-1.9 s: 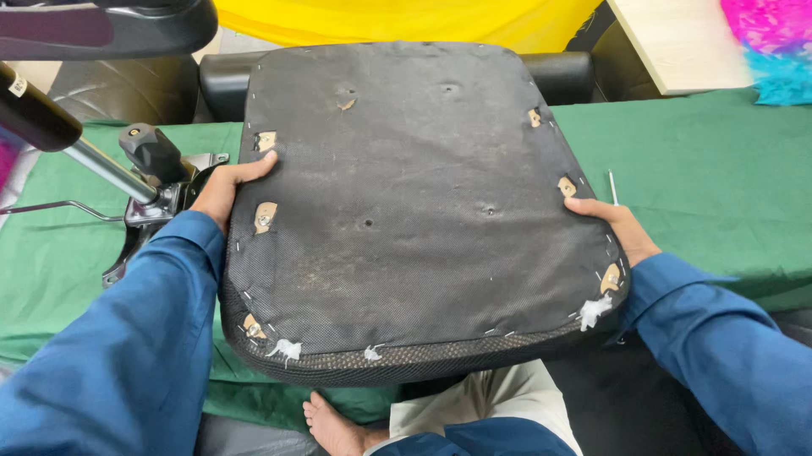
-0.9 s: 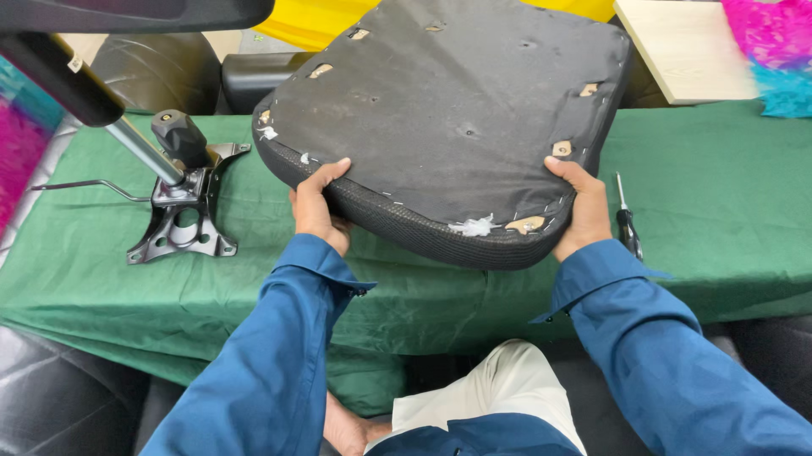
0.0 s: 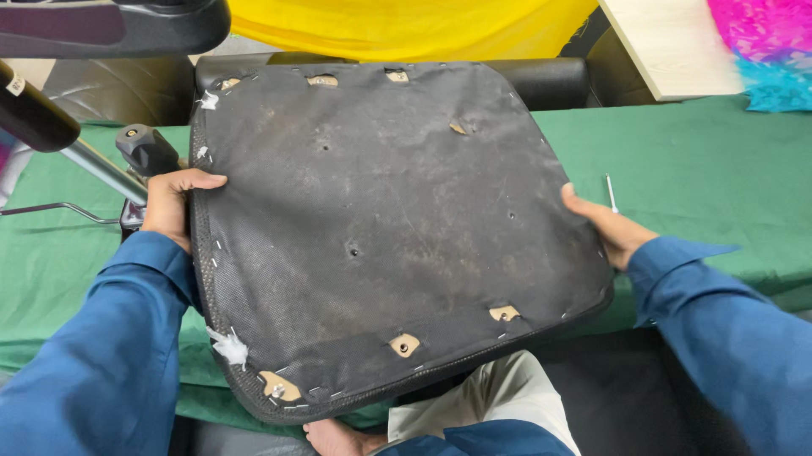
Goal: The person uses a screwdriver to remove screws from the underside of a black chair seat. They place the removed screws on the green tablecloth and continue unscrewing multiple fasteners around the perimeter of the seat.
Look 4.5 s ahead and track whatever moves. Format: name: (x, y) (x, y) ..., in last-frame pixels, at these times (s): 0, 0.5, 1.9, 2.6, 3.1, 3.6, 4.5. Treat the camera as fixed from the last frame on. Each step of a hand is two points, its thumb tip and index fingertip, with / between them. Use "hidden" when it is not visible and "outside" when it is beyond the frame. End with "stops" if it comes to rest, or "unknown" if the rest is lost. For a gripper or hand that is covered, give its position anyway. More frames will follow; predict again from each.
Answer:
black chair seat: (387, 222) (385, 206) (404, 210) (390, 206) (393, 205) (400, 207) (404, 204)
left hand: (215, 177)/(232, 178) (262, 162)/(241, 133) (281, 184)/(252, 152) (266, 184)/(244, 153) (269, 185)/(243, 154) (277, 182)/(250, 153) (380, 222)/(345, 176)
right hand: (568, 195)/(558, 219) (536, 215)/(549, 238) (538, 190)/(538, 209) (529, 189)/(522, 202) (529, 195)/(535, 210) (536, 197)/(543, 211) (569, 228)/(578, 216)

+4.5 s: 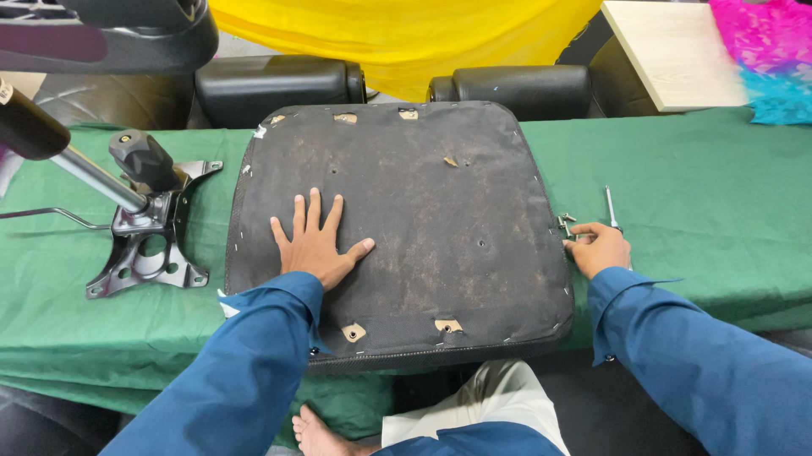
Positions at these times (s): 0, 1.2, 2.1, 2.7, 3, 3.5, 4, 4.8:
black-handled screwdriver: (615, 225) (615, 225) (615, 225) (615, 225) (615, 225) (615, 225) (615, 225) (638, 225)
small silver screw: hidden hidden hidden (513, 240) (454, 307) (437, 324) (448, 322) (448, 325)
left hand: (372, 244)/(337, 197) (375, 243)/(340, 198) (372, 244)/(337, 199) (402, 283)/(375, 225) (442, 332)/(434, 256) (443, 344)/(441, 320) (453, 336)/(442, 324) (454, 341)/(444, 329)
right hand: (567, 244)/(577, 232) (573, 228)/(579, 214) (566, 232)/(575, 232) (523, 246)/(516, 244) (467, 306)/(458, 312) (451, 325)/(454, 333) (490, 275)/(494, 276) (642, 234)/(646, 250)

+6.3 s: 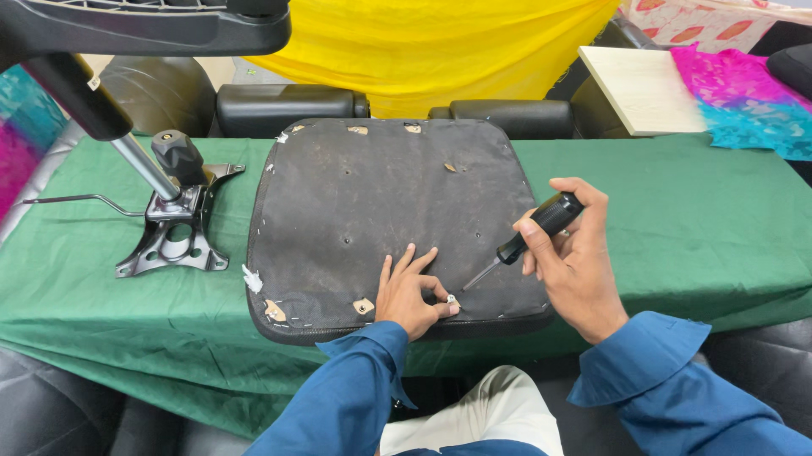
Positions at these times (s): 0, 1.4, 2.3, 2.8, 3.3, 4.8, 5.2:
black-handled screwdriver: (523, 242) (484, 254) (492, 253) (491, 256) (490, 256) (487, 258) (489, 252)
right hand: (524, 225)/(556, 184) (480, 257)/(482, 211) (492, 251)/(487, 210) (485, 252)/(481, 216) (483, 245)/(483, 211) (477, 253)/(473, 216) (478, 243)/(475, 208)

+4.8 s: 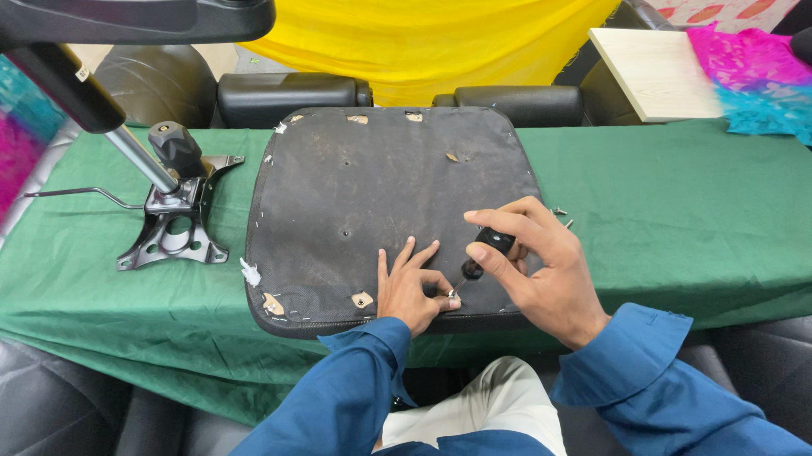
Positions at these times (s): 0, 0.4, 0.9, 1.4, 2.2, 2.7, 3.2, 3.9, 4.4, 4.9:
right hand: (474, 253)/(469, 214) (475, 242)/(472, 205) (470, 242)/(464, 204) (475, 235)/(467, 207) (482, 246)/(472, 218) (479, 258)/(475, 226) (478, 262)/(479, 234) (503, 261)/(484, 221) (501, 256)/(486, 219) (495, 256)/(484, 220)

